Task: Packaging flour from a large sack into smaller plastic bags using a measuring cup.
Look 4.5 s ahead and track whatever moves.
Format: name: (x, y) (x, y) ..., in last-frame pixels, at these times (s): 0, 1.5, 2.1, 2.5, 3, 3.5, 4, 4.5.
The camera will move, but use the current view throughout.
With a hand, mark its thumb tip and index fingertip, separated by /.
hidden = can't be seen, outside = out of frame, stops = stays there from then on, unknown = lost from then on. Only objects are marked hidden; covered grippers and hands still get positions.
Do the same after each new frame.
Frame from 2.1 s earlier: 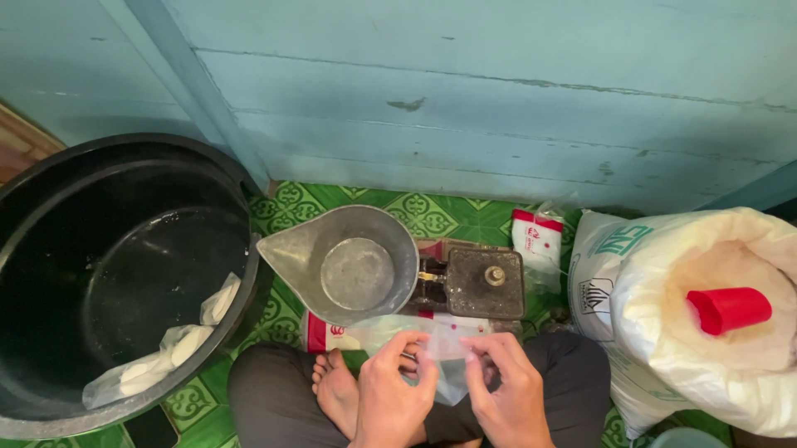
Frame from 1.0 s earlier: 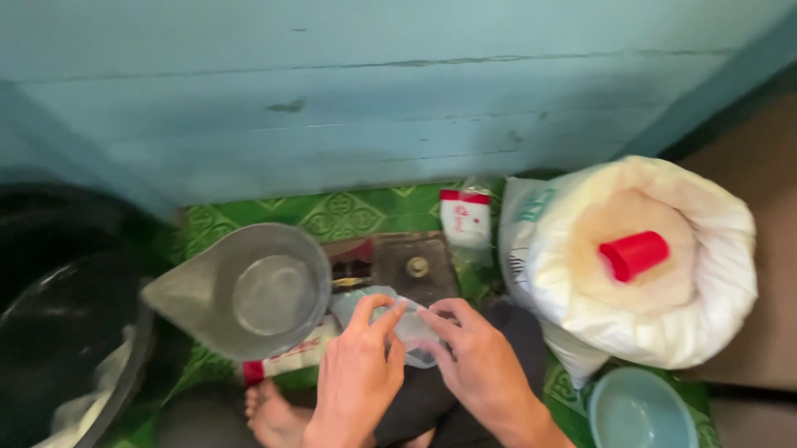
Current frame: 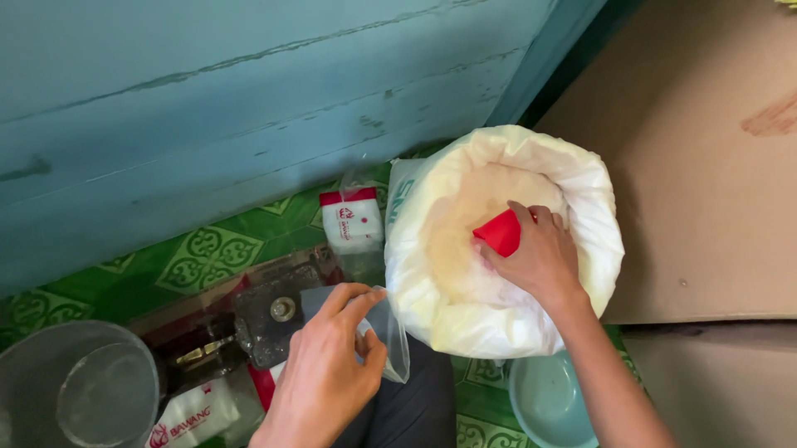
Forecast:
clear plastic bag: (367, 326) (365, 263) (423, 218) (391, 252) (357, 266) (342, 277) (325, 281) (344, 278)
red measuring cup: (503, 233) (490, 240) (535, 221) (510, 237) (503, 241) stops
left hand: (369, 342)/(380, 303) (415, 273)/(426, 241) (430, 231)/(450, 207) (402, 258)/(420, 225) (367, 282)/(375, 248) (316, 294)/(334, 284) (318, 290)/(335, 274) (332, 294)/(353, 269)
right hand: (478, 245)/(514, 205) (483, 247)/(496, 218) (548, 209)/(551, 202) (498, 240)/(523, 214) (398, 266)/(394, 224) (397, 277)/(399, 262) (382, 270)/(391, 265) (384, 283)/(390, 271)

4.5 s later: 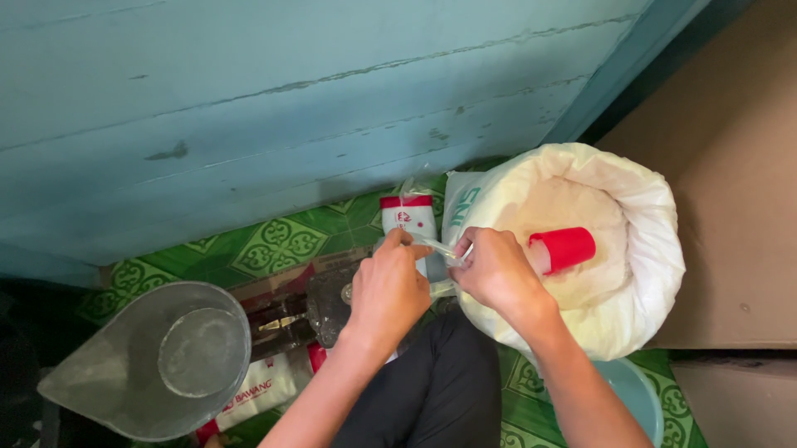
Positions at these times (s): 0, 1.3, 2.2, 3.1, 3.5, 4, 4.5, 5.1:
clear plastic bag: (421, 264) (455, 236) (445, 237) (452, 232) (451, 233) (449, 236) (450, 235) (455, 238)
red measuring cup: (562, 250) (547, 248) (593, 231) (572, 217) (566, 214) (555, 213) (551, 209) (549, 206)
left hand: (411, 276)/(429, 257) (488, 246)/(493, 219) (513, 241)/(512, 204) (529, 252)/(522, 206) (527, 253)/(523, 205) (525, 257)/(524, 212) (527, 254)/(529, 210) (540, 247)/(546, 203)
right hand: (456, 273)/(461, 263) (527, 264)/(560, 234) (605, 226)/(613, 216) (555, 198)/(590, 209) (541, 194)/(588, 209) (524, 193)/(580, 193) (519, 197)/(583, 188) (530, 203)/(591, 190)

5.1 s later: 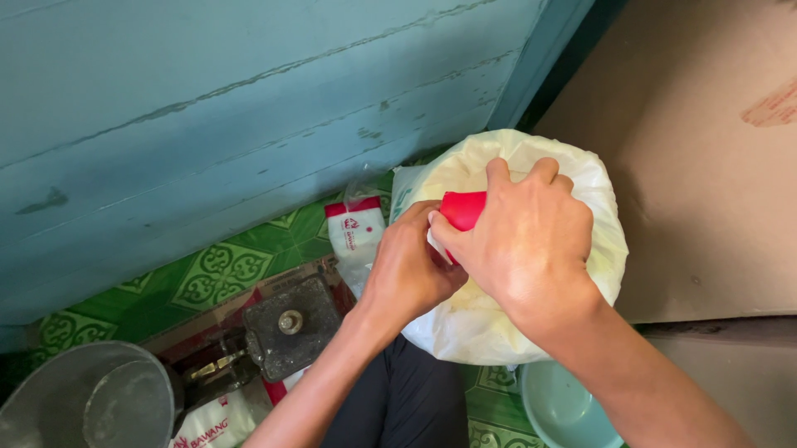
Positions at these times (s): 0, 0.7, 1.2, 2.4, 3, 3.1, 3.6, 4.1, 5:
clear plastic bag: (369, 264) (369, 264) (429, 251) (413, 256) (376, 274) (379, 281) (397, 259) (433, 255) (429, 252)
red measuring cup: (468, 214) (466, 212) (500, 229) (505, 250) (505, 250) (505, 250) (505, 250) (505, 250) (503, 211)
left hand: (460, 262)/(461, 214) (469, 262)/(459, 219) (460, 279)/(456, 218) (400, 279)/(420, 240) (346, 275)/(356, 248) (350, 275)/(359, 248) (369, 281)/(381, 246) (407, 280)/(415, 237) (413, 281)/(417, 234)
right hand: (446, 214)/(507, 193) (443, 212)/(511, 194) (491, 207)/(539, 207) (438, 248)/(440, 232) (406, 269)/(401, 252) (408, 271)/(402, 255) (435, 252)/(428, 236) (467, 249)/(463, 242) (490, 238)/(518, 189)

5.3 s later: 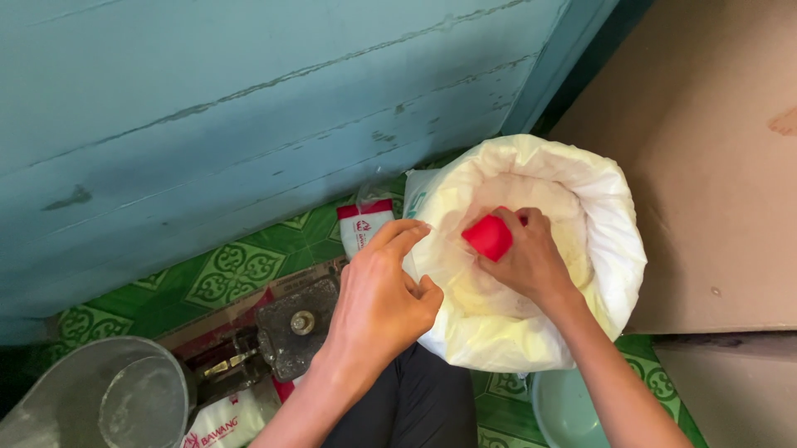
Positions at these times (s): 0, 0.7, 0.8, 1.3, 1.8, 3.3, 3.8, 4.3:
clear plastic bag: (433, 258) (439, 252) (440, 253) (445, 251) (455, 251) (450, 252) (445, 252) (439, 253)
red measuring cup: (491, 235) (538, 231) (537, 231) (507, 243) (508, 242) (491, 223) (482, 220) (471, 218)
left hand: (422, 289)/(426, 238) (440, 278)/(433, 228) (443, 278)/(434, 228) (453, 280)/(443, 226) (461, 281)/(454, 226) (464, 278)/(456, 226) (459, 278)/(456, 226) (456, 278)/(453, 228)
right hand: (484, 262)/(499, 214) (555, 222)/(554, 216) (558, 220)/(556, 214) (514, 231)/(525, 219) (508, 228)/(527, 222) (459, 222)/(521, 190) (448, 219)/(518, 189) (446, 213)/(512, 182)

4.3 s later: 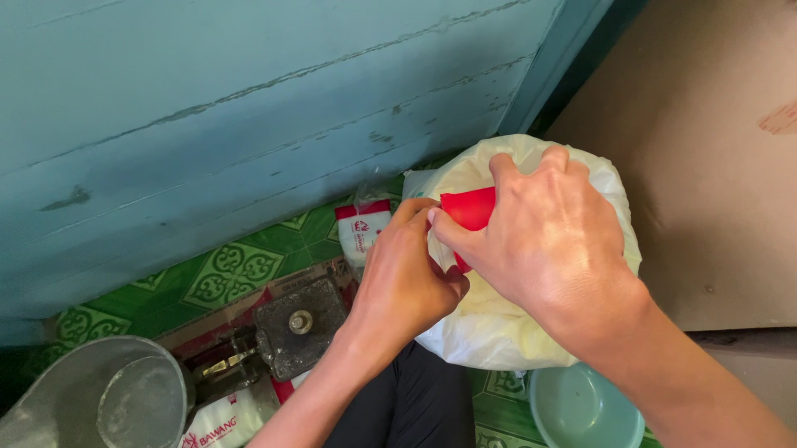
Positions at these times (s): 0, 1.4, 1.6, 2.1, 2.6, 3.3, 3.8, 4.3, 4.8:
clear plastic bag: (438, 253) (431, 262) (434, 255) (443, 249) (455, 249) (460, 252) (399, 251) (392, 253) (388, 256)
red measuring cup: (472, 217) (454, 215) (467, 215) (501, 232) (537, 220) (512, 246) (552, 242) (522, 227) (496, 221)
left hand: (456, 277)/(452, 227) (460, 269)/(449, 224) (456, 277)/(450, 226) (453, 284)/(452, 222) (457, 282)/(453, 223) (459, 284)/(458, 219) (465, 274)/(460, 212) (467, 271)/(462, 214) (470, 277)/(462, 219)
right hand: (446, 213)/(512, 182) (430, 213)/(506, 194) (434, 216)/(510, 186) (496, 218)/(520, 204) (534, 231)/(556, 190) (500, 266)/(512, 228) (577, 233)/(576, 225) (519, 225)/(549, 207) (469, 220)/(533, 208)

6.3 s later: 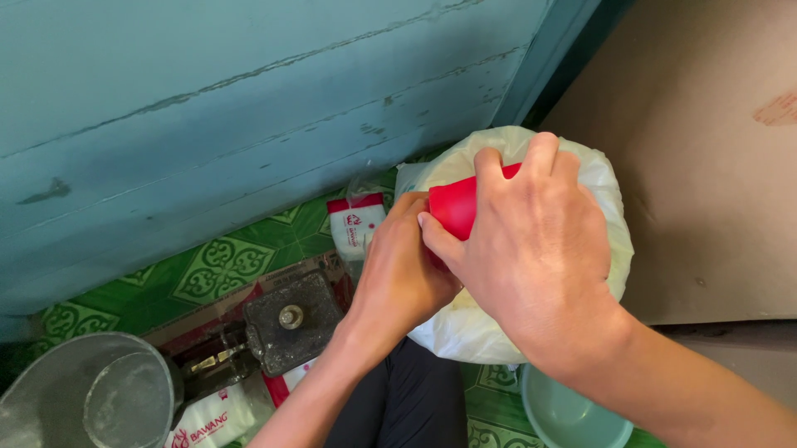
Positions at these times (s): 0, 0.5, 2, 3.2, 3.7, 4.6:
clear plastic bag: (369, 253) (368, 254) (378, 256) (21, 419) (125, 393) (49, 433)
red measuring cup: (462, 208) (465, 207) (523, 228) stops
left hand: (454, 250)/(453, 215) (456, 260)/(445, 209) (368, 290)/(379, 229) outside (101, 431)/(106, 379) (76, 430)/(30, 402)
right hand: (431, 212)/(501, 189) (434, 215)/(507, 179) (409, 247)/(406, 223) (78, 383)/(86, 353) (164, 361)/(165, 343) outside

